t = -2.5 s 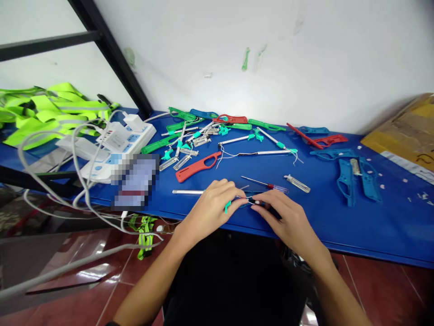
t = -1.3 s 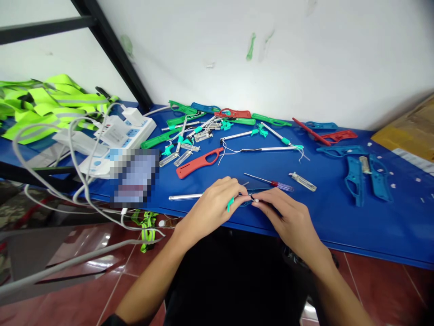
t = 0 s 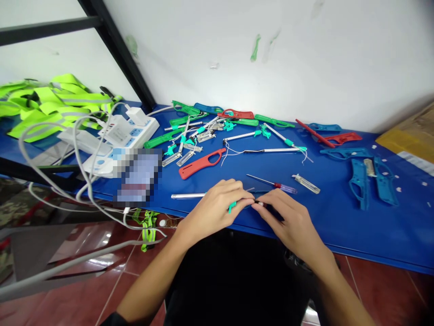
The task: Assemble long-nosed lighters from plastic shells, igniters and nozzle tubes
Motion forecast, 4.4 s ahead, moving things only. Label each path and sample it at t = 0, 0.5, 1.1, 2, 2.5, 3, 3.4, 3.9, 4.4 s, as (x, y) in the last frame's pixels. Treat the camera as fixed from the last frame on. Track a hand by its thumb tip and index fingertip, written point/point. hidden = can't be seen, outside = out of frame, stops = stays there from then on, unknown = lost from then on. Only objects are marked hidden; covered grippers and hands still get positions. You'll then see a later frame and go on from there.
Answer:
silver nozzle tube with teal fittings and wires: (196, 195) (197, 195) (200, 196) (198, 192) (195, 190) (194, 189) (200, 189) (199, 183) (202, 186)
left hand: (253, 201)/(254, 203) (253, 201)/(255, 197) (240, 207)/(256, 184) (249, 197)/(247, 197) (241, 196)/(243, 198) (244, 195)/(241, 195) (249, 199)/(242, 197) (245, 195)/(240, 195) (247, 195)/(240, 195)
right hand: (256, 207)/(254, 205) (257, 207)/(252, 206) (259, 205)/(256, 205) (263, 200)/(258, 203) stops

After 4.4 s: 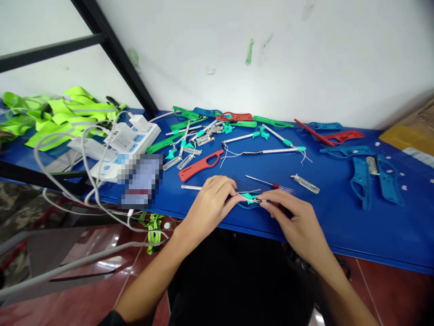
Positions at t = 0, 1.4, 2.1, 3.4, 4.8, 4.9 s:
left hand: (245, 197)/(238, 197) (246, 194)/(245, 193) (246, 201)/(248, 199) (247, 206)/(248, 205) (248, 206)/(252, 198) (249, 207)/(253, 200)

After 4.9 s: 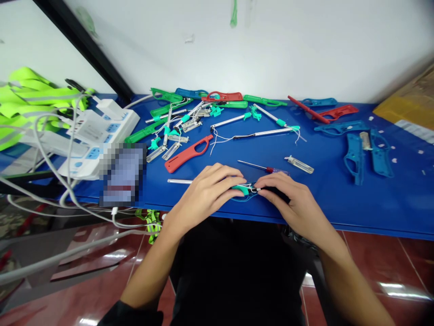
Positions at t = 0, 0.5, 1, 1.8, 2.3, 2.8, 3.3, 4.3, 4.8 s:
small black piezo igniter: (254, 190) (253, 190) (253, 190) (252, 190) (254, 199) (253, 196) (255, 187) stops
blue plastic lighter shell half: (246, 197) (246, 197) (246, 197) (246, 197) (246, 197) (244, 191) (250, 185) (255, 181) (255, 181)
left hand: (242, 194)/(247, 185) (240, 194)/(248, 191) (244, 198)/(249, 191) (243, 197)/(244, 197) (238, 187)/(237, 188) (240, 191)/(246, 187) (252, 194)/(250, 190) (254, 191)/(255, 191) (254, 191)/(256, 191)
right hand: (260, 190)/(254, 189) (260, 190)/(255, 190) (260, 190)/(255, 190) (258, 194)/(253, 188) (262, 193)/(250, 189) (254, 199)/(252, 197) (259, 190)/(254, 186) stops

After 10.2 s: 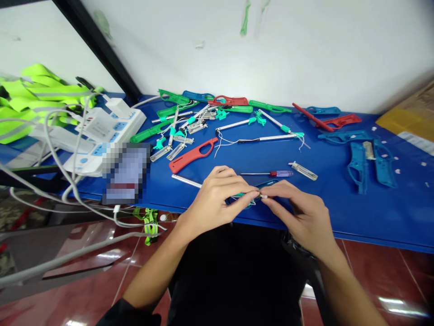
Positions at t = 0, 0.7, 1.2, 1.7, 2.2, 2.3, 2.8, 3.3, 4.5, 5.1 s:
left hand: (259, 194)/(259, 198) (260, 194)/(258, 197) (256, 192)/(250, 203) (258, 194)/(257, 195) (258, 194)/(256, 197) (258, 194)/(256, 196) (258, 194)/(255, 197) (258, 194)/(254, 194) (260, 194)/(261, 190) (258, 192)/(257, 193)

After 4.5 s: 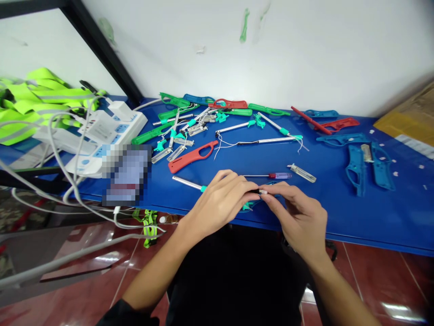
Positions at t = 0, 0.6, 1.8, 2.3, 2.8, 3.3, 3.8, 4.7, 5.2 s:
silver nozzle tube with teal fittings and wires: (196, 186) (194, 186) (195, 184) (194, 185) (195, 185) (181, 183) (195, 185) (192, 187) (192, 188)
left hand: (259, 195)/(259, 192) (256, 194)/(255, 195) (257, 197)/(255, 200) (257, 196)/(255, 199) (254, 191)/(256, 183) (236, 194)/(241, 183) (259, 196)/(260, 184) (258, 195)/(252, 186) (258, 196)/(254, 187)

